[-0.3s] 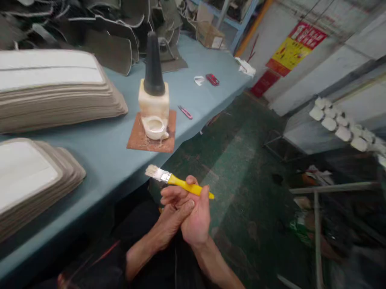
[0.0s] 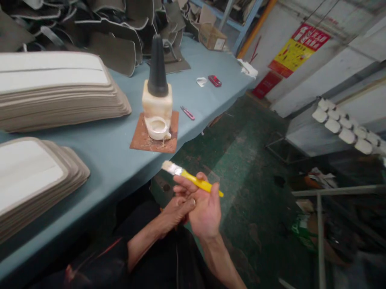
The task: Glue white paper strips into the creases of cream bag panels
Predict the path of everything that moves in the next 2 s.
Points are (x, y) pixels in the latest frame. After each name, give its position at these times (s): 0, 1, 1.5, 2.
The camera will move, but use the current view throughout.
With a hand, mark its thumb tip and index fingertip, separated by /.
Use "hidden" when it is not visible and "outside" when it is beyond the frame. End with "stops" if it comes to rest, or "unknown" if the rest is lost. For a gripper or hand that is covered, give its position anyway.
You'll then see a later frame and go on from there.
yellow-handled glue brush: (192, 178) (187, 186) (192, 167) (157, 126)
left hand: (189, 196)/(185, 208) (194, 189)/(203, 193) (191, 189)/(190, 197) (166, 184)/(166, 200)
right hand: (223, 180)/(199, 180) (200, 189)/(188, 189) (205, 164)/(195, 163) (155, 125)/(153, 128)

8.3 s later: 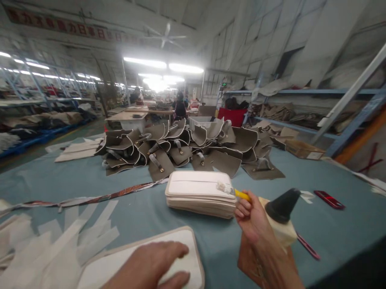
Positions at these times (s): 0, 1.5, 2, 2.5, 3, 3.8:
yellow-handled glue brush: (237, 193) (185, 172) (209, 172) (241, 174) (217, 174) (240, 176)
left hand: (177, 254)/(181, 242) (175, 206)/(180, 201) (176, 204)/(182, 198) (177, 202)/(182, 194) (177, 204)/(183, 197) (175, 196)/(178, 194)
right hand: (245, 189)/(245, 194) (184, 163)/(185, 175) (211, 163)/(211, 175) (242, 164)/(241, 178) (217, 166)/(220, 175) (241, 166)/(242, 176)

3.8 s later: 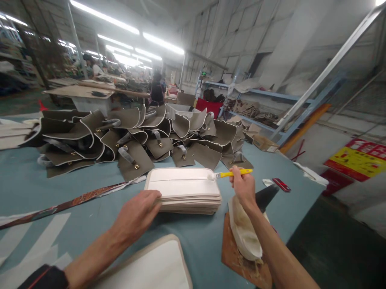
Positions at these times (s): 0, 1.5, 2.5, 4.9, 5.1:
yellow-handled glue brush: (229, 174) (220, 177) (236, 194) (196, 182) (196, 182)
cream bag panel with center crease: (183, 183) (183, 183) (184, 188) outside outside
left hand: (158, 203)/(161, 199) (148, 195)/(142, 189) (149, 205)/(144, 195) unknown
right hand: (232, 164)/(230, 173) (234, 173)/(227, 177) (255, 197)/(242, 196) outside/(190, 283) outside/(189, 282)

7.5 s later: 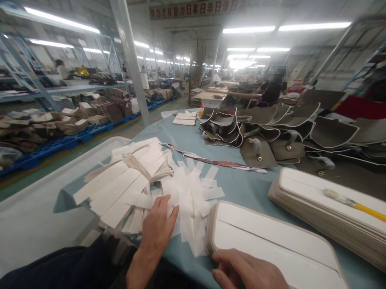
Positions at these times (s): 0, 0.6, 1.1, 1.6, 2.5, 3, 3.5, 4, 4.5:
translucent white paper strip: hidden (169, 179) (156, 176) (191, 214) (278, 268) (271, 256) (270, 255) (271, 254) (272, 252)
left hand: (172, 205)/(169, 197) (165, 188)/(164, 188) (159, 185)/(158, 193) (189, 249)/(194, 262) unknown

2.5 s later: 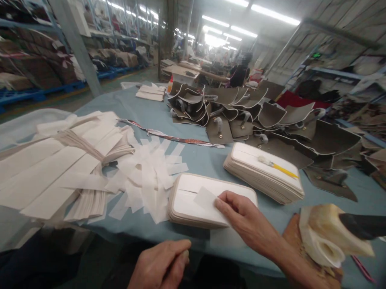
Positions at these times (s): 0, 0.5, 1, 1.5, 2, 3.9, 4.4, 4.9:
translucent white paper strip: (218, 216) (216, 209) (216, 208) (217, 208) (217, 206) (211, 198) (212, 197) (216, 197)
right hand: (214, 199)/(219, 214) (197, 187)/(203, 197) (193, 187)/(198, 195) (194, 188)/(198, 196) (194, 187)/(198, 195) (257, 199)/(254, 196) (260, 204)/(257, 198) (271, 202)/(267, 193)

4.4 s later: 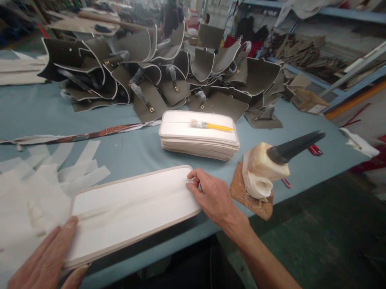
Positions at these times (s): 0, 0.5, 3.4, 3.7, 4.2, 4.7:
yellow-handled glue brush: (211, 126) (211, 126) (209, 126) (209, 127) (205, 119) (196, 104)
right hand: (193, 185)/(189, 179) (197, 183)/(195, 171) (218, 128)/(217, 128) (218, 128)/(218, 128) (212, 118)/(212, 120) (192, 96)/(194, 109)

